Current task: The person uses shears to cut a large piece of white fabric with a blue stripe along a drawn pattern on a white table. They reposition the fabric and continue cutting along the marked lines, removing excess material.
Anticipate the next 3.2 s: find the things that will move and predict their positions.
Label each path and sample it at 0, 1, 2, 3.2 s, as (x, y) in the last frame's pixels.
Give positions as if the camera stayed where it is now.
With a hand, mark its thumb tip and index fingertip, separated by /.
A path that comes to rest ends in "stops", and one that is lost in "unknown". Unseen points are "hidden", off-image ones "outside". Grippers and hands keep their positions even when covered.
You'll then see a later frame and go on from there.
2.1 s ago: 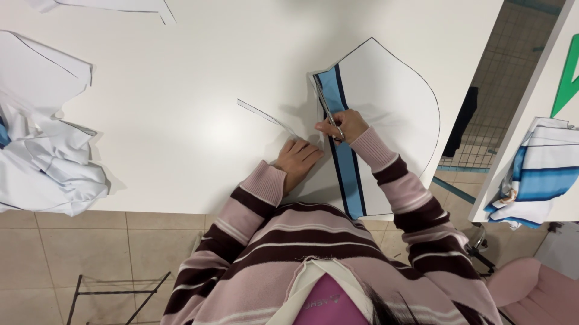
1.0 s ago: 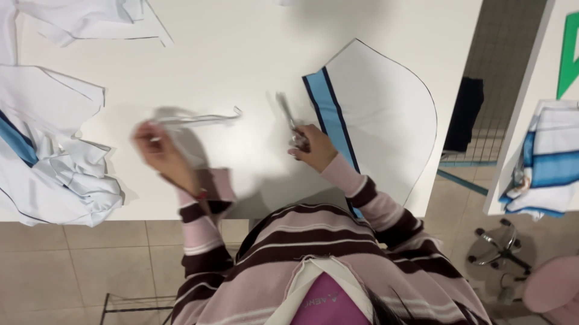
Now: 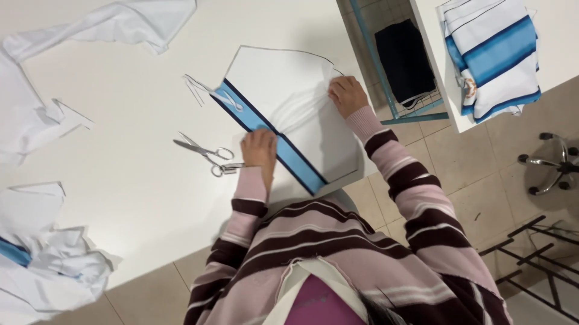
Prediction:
trimmed white sleeve panel with blue stripe: (294, 113) outside (520, 17) hidden
thin white fabric strip: (208, 92) (208, 92) (330, 88) (302, 52)
right hand: (332, 94)/(332, 91) outside (442, 137)/(439, 139) (287, 72)/(285, 54)

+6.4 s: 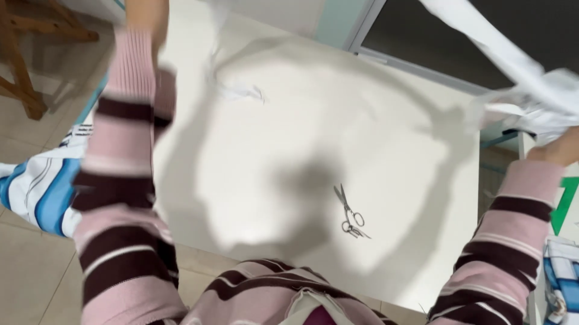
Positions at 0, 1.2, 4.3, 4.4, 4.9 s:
metal shears: (348, 213) (327, 166) hidden (347, 219) (277, 228)
large white fabric with blue stripe and drawn outline: (507, 59) (285, 122) (331, 131) (318, 125) (284, 155)
left hand: outside (259, 198)/(257, 183) (198, 35)/(199, 39) (189, 31)/(188, 39) (238, 113)/(213, 94)
right hand: (577, 115)/(578, 106) (353, 205)/(362, 189) (399, 204)/(398, 199) (379, 204)/(380, 200) (354, 233)/(347, 224)

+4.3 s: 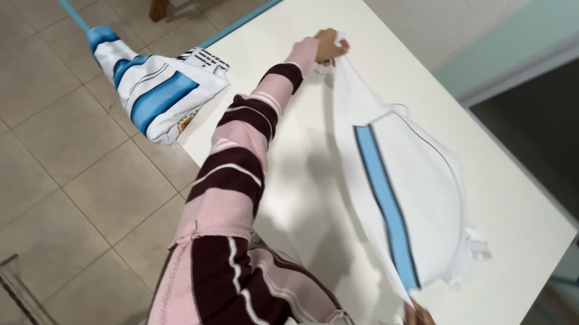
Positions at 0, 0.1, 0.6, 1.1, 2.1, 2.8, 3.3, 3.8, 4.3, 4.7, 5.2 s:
metal shears: hidden (389, 293) (348, 292) (374, 310) (345, 281) (421, 283) (339, 291) (300, 271) (293, 251) (294, 248) (297, 242)
large white fabric with blue stripe and drawn outline: (412, 203) (401, 190) (344, 193) (335, 190) (347, 174) (336, 178) (334, 174) (330, 181) (331, 186) (333, 188) (335, 189)
left hand: (344, 49)/(341, 52) (336, 41)/(330, 45) (320, 126)/(313, 97) (306, 127)/(306, 106) (292, 230)/(290, 205) (285, 242)/(276, 221) (285, 230)/(277, 230) (285, 224)/(278, 228) (288, 224)/(286, 230) stops
right hand: (403, 300)/(404, 295) (385, 287)/(387, 283) (349, 296)/(347, 283) (356, 314)/(373, 306) (336, 294)/(345, 277) (413, 283)/(426, 281) (330, 297)/(331, 290) (293, 283)/(293, 286) (282, 259)/(287, 268) (282, 253)/(287, 265) (284, 247)/(290, 259)

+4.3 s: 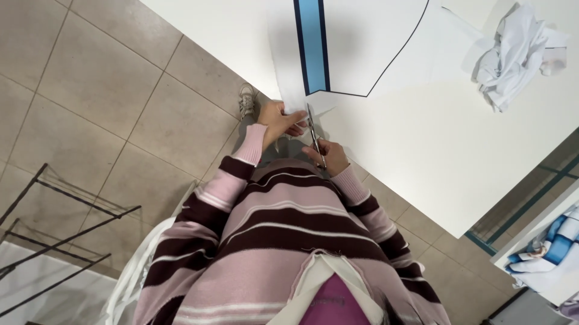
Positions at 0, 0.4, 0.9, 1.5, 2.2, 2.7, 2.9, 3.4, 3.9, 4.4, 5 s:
metal shears: (315, 137) (316, 135) (318, 129) (321, 120) (324, 120) (327, 116) (327, 116) (328, 105) (328, 104) (332, 98) (333, 93)
large white fabric with blue stripe and drawn outline: (357, 38) (361, 41) (363, 41) (367, 44) (371, 46) (374, 45) (375, 45) (377, 43) (378, 45) (381, 45) (383, 47)
left hand: (304, 113)/(302, 119) (305, 112)/(300, 118) (307, 114)/(304, 119) (309, 119)/(303, 126) (311, 125)/(301, 131) (313, 127)/(309, 132) (314, 128)/(310, 133) (314, 132)/(312, 135) (315, 136)/(311, 138) (317, 140)/(309, 142) (317, 142)/(307, 144)
right hand: (305, 150)/(311, 156) (304, 147)/(312, 156) (305, 141)/(314, 150) (309, 132)/(311, 141) (312, 134)/(318, 145) (313, 129)/(323, 140) (315, 129)/(322, 141) (315, 118)/(322, 131) (316, 118)/(325, 131) (319, 111)/(327, 125) (320, 104)/(327, 119)

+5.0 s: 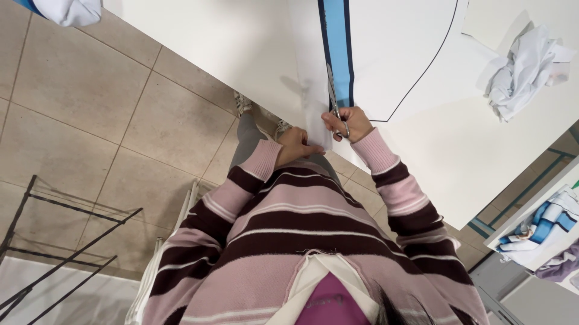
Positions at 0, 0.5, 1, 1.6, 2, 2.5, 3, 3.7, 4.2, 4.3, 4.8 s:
metal shears: (335, 102) (336, 100) (334, 85) (336, 83) (335, 78) (337, 73) (341, 71) (372, 140) (339, 116) (342, 113) (351, 108)
large white fabric with blue stripe and drawn outline: (385, 50) (386, 47) (387, 46) (388, 46) (389, 45) (390, 42) (392, 43) (413, 50) (402, 52) (403, 49) (417, 49)
left hand: (321, 151)/(310, 153) (322, 151)/(306, 153) (322, 153)/(309, 155) (323, 155)/(307, 156) (325, 156)/(307, 157) (326, 157)/(308, 159) (327, 159)/(309, 158) (301, 88)/(303, 67) (306, 73)/(306, 68) (310, 78)/(310, 75) (331, 106)/(334, 99)
right hand: (322, 114)/(330, 128) (322, 114)/(332, 127) (321, 101)/(329, 116) (322, 94)/(331, 110) (322, 89)/(332, 106) (323, 82)/(333, 101) (325, 82)/(337, 99) (354, 153)/(358, 141) (332, 132)/(330, 138) (336, 126)/(332, 133) (341, 123)/(339, 124)

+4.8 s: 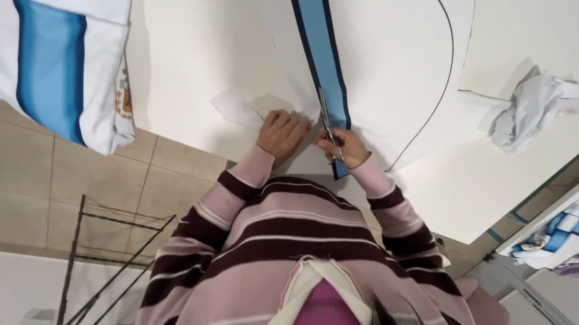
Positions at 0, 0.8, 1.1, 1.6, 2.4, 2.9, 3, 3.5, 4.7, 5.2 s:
metal shears: (328, 126) (328, 129) (329, 121) (329, 112) (329, 100) (331, 100) (331, 100) (328, 87) (332, 73) (330, 62)
left hand: (304, 129)/(305, 122) (306, 135)/(308, 127) (307, 135)/(309, 128) (309, 136)/(309, 131) (309, 139)/(312, 132) (310, 139)/(313, 133) (311, 140)/(313, 134) (313, 141)/(314, 137) stops
right hand: (318, 142)/(318, 143) (319, 146)/(324, 149) (319, 139)/(324, 145) (317, 133)/(323, 137) (316, 119)/(323, 126) (319, 122)/(327, 127) (320, 122)/(328, 127) (317, 109)/(323, 116) (318, 92)/(327, 100) (315, 79)/(323, 90)

